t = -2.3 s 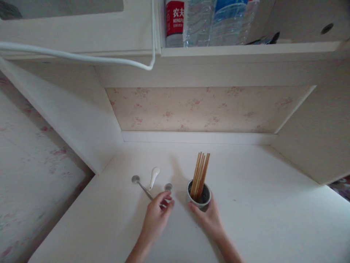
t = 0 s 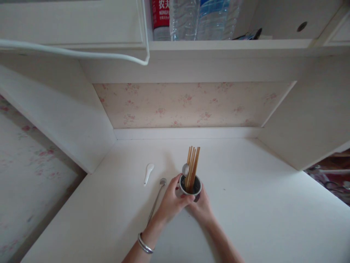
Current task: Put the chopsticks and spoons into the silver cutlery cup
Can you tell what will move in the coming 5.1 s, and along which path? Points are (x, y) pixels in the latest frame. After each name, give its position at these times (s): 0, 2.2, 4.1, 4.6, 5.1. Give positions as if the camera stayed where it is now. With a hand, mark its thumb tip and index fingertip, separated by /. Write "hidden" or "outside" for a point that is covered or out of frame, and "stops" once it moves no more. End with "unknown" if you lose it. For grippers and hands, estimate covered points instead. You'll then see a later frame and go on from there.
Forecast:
long round-bowled steel spoon: (157, 198) (201, 160) (199, 169) stops
white ceramic soup spoon: (148, 172) (148, 172) (150, 169) (152, 167) (184, 171)
right hand: (183, 195)/(191, 178) (199, 158)/(211, 168) unknown

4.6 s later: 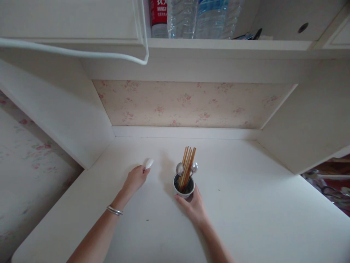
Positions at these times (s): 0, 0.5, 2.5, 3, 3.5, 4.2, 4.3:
silver perforated cutlery cup: (184, 188) (186, 190) hidden hidden (232, 170) stops
bunch of wooden chopsticks: (186, 169) (186, 169) hidden hidden (249, 153) stops
oval steel spoon: (179, 171) (179, 171) hidden hidden (237, 153) stops
long round-bowled steel spoon: (194, 169) (194, 169) hidden hidden (254, 160) stops
white ceramic soup spoon: (148, 165) (177, 172) hidden hidden (239, 166) stops
left hand: (149, 169)/(145, 174) (178, 174)/(177, 181) (163, 195)/(164, 199) (161, 193)/(163, 197) stops

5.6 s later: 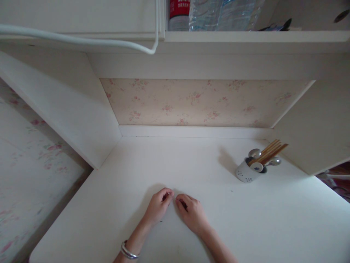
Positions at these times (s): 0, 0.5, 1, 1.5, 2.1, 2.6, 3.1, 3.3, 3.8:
silver perforated cutlery cup: (248, 171) (248, 171) (248, 171) (248, 171) (248, 171) (248, 171) (242, 174) (217, 195) (173, 225)
bunch of wooden chopsticks: (268, 153) (268, 153) (268, 153) (268, 153) (268, 153) (268, 153) (258, 155) (212, 163) (149, 183)
oval steel spoon: (254, 154) (254, 154) (254, 154) (254, 154) (254, 154) (254, 154) (244, 156) (206, 168) hidden
long round-bowled steel spoon: (274, 161) (274, 161) (274, 161) (274, 161) (274, 161) (274, 161) (264, 163) (221, 165) hidden
white ceramic soup spoon: (256, 167) (256, 167) (256, 167) (256, 167) (256, 167) (256, 167) (249, 171) (219, 183) (162, 193)
left hand: (173, 193)/(174, 196) (173, 193)/(175, 197) (173, 193)/(175, 197) (174, 193)/(175, 197) (173, 193)/(174, 198) (174, 193)/(175, 197) (173, 195)/(173, 194) (171, 194)/(173, 182) (164, 188)/(169, 184)
right hand: (178, 200)/(175, 204) (178, 200)/(175, 203) (178, 201)/(175, 204) (178, 200)/(175, 204) (200, 200)/(198, 201) (248, 175)/(272, 173) (232, 177)/(239, 170) (215, 200)/(214, 185) (176, 208)/(168, 212)

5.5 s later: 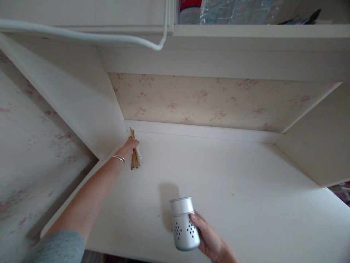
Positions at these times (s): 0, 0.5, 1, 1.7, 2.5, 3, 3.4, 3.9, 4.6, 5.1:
silver perforated cutlery cup: (184, 224) (184, 223) (184, 224) (185, 225) (184, 224) (186, 210) (165, 157) (160, 153) (154, 148) (154, 148)
bunch of wooden chopsticks: hidden hidden hidden (145, 153) (145, 154) (142, 148) (138, 144) (136, 149) stops
right hand: (189, 215)/(180, 211) (189, 215)/(178, 210) (189, 216)/(178, 210) (189, 216)/(178, 210) (188, 216)/(178, 210) (192, 213)/(183, 198) (160, 167)/(169, 154) unknown

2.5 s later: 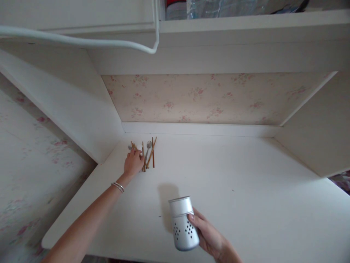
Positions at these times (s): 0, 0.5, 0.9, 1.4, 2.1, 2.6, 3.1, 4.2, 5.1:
silver perforated cutlery cup: (184, 224) (185, 210) (163, 157) (158, 153) (152, 148) stops
bunch of wooden chopsticks: (143, 155) (140, 149) (136, 146) (134, 151) stops
left hand: (143, 156)/(142, 153) (152, 155)/(148, 148) (142, 152)/(141, 149) (144, 164)/(142, 162) (185, 188)/(177, 195) stops
right hand: (188, 215)/(178, 209) (192, 212)/(183, 197) (159, 167)/(167, 154) unknown

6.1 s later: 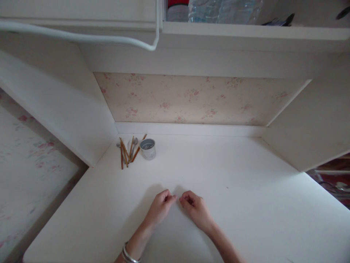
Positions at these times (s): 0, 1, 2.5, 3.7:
silver perforated cutlery cup: (148, 149) (164, 157) (195, 184) (194, 184)
bunch of wooden chopsticks: (129, 152) (129, 152) hidden (152, 197)
oval steel spoon: (134, 146) (134, 146) hidden (158, 190)
long round-bowled steel spoon: (119, 146) (119, 146) hidden (145, 187)
left hand: (176, 195)/(169, 203) (166, 207)/(158, 219) unknown
right hand: (182, 198)/(181, 201) (158, 162)/(171, 145) (189, 193)/(201, 176) (189, 193)/(199, 176)

